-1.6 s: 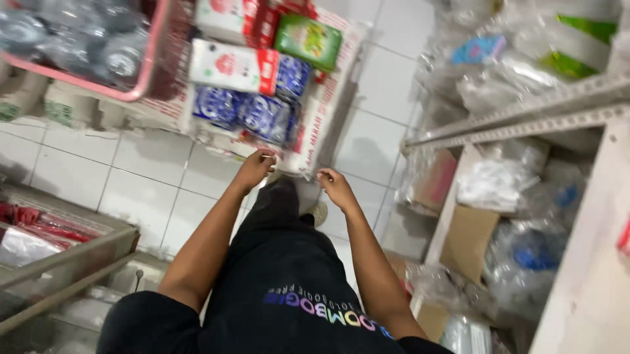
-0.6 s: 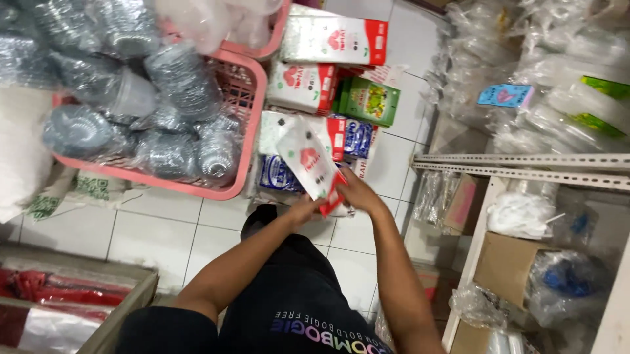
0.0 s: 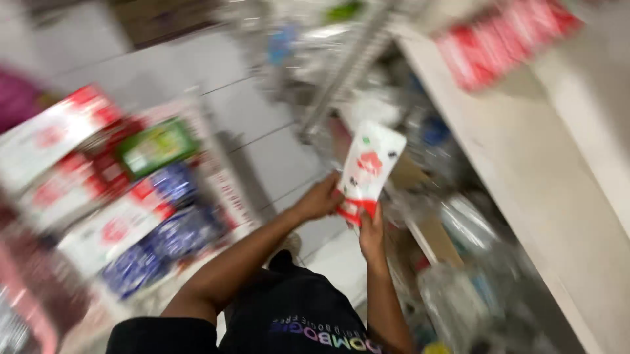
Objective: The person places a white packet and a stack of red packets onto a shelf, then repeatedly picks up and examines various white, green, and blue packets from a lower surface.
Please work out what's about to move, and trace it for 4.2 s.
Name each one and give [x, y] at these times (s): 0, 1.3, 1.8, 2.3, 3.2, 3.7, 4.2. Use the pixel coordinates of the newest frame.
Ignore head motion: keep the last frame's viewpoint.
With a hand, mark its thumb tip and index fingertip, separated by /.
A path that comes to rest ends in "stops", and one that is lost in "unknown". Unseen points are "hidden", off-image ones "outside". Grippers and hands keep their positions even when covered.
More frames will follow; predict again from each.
white and red packet: [367, 171] outside outside hidden hidden hidden hidden
white and red packet: [116, 228] [116, 228] [116, 228] [116, 228] [132, 219] [270, 214] [515, 108]
left hand: [343, 193]/[343, 183] outside [372, 153]/[368, 143] [214, 232]/[214, 230] [193, 227]/[206, 226] [286, 228]/[289, 214] [435, 155]/[447, 109]
right hand: [363, 205]/[362, 195] outside [415, 142]/[410, 141] [260, 222]/[261, 223] [201, 213]/[199, 210] [305, 240]/[301, 239] [453, 170]/[461, 154]

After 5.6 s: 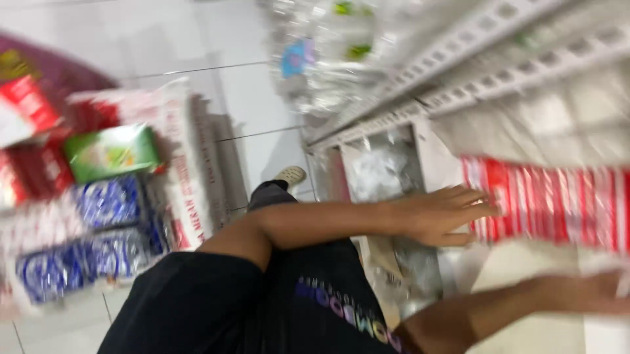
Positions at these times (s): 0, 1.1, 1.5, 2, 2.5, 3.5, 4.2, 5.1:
white and red packet: [20, 114] [20, 114] [20, 114] outside [27, 152] [556, 169] outside hidden
left hand: [467, 235]/[493, 206] [133, 281]/[132, 275] [97, 244]/[101, 235] [95, 198]/[98, 191] [83, 206]/[92, 199] [496, 165]/[509, 125] [540, 209]/[582, 181] [83, 149]/[77, 152]

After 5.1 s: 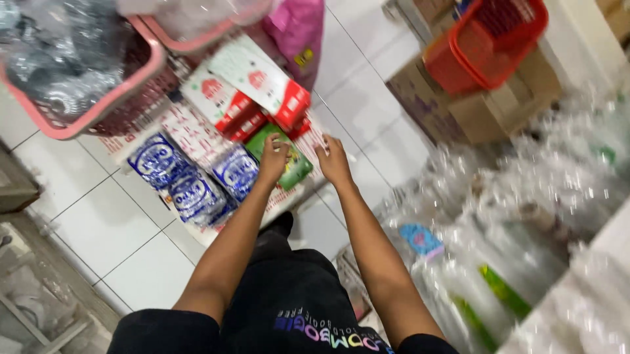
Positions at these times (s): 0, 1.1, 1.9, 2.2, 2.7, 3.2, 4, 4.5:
white and red packet: [260, 81] [429, 271] outside outside hidden hidden hidden hidden
white and red packet: hidden [283, 82] [283, 82] [283, 82] [283, 82] [283, 82] [315, 132] [461, 296]
left hand: [287, 142]/[281, 135] [370, 272]/[379, 263] outside outside outside [311, 153]/[306, 144] [318, 168]/[314, 162] [396, 295]/[395, 285]
right hand: [318, 148]/[324, 136] [377, 272]/[371, 264] outside outside outside [349, 175]/[352, 169] [335, 165]/[328, 158] [400, 301]/[399, 289]

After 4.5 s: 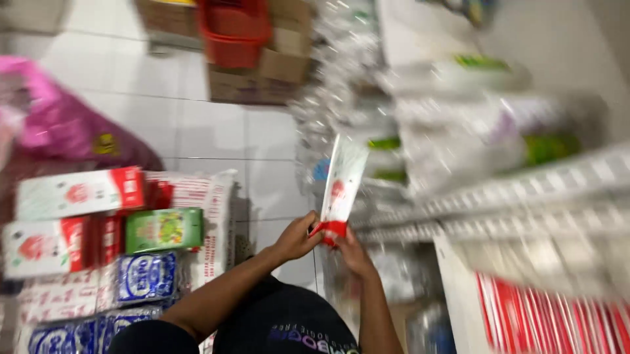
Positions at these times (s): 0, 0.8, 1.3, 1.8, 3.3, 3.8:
white and red packet: [341, 189] outside outside hidden hidden hidden
white and red packet: [81, 193] [81, 193] [81, 193] [81, 193] [216, 180] [335, 131]
left hand: [322, 234]/[315, 228] outside outside [344, 266]/[344, 250] [254, 199]/[255, 198] [323, 188]/[323, 174]
right hand: [333, 234]/[329, 227] outside outside [372, 276]/[367, 276] [259, 189]/[253, 189] [339, 190]/[333, 188]

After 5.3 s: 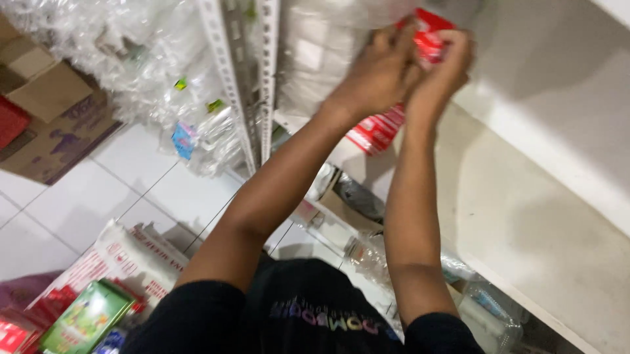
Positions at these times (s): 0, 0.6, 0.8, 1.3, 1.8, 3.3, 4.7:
white and red packet: [14, 332] [14, 332] [14, 332] outside outside [307, 85] hidden
left hand: [418, 69]/[414, 15] [161, 221]/[163, 215] [94, 274]/[96, 269] [97, 326]/[101, 326] [60, 335]/[77, 329] [279, 141]/[278, 131] [229, 172]/[231, 164]
right hand: [428, 43]/[444, 35] [178, 224]/[183, 225] [124, 257]/[131, 255] [34, 321]/[23, 319] [43, 327]/[34, 320] [302, 141]/[304, 129] [253, 148]/[254, 158]

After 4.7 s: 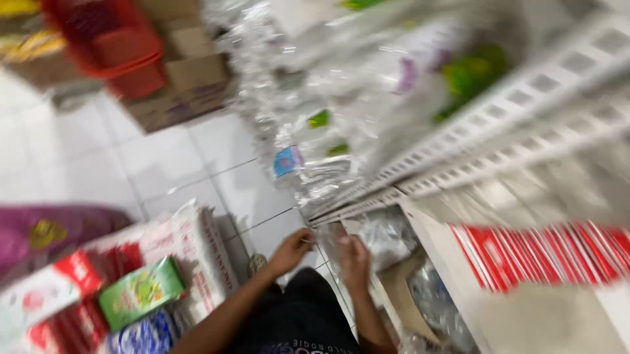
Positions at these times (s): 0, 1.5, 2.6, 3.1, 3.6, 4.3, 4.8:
white and red packet: [37, 298] outside outside outside outside hidden hidden
left hand: [312, 242]/[316, 234] [170, 276]/[168, 271] [440, 270]/[447, 255] outside unknown
right hand: [348, 238]/[342, 244] [169, 257]/[172, 262] [466, 284]/[476, 266] outside outside [295, 256]/[290, 258] [182, 243]/[176, 241]

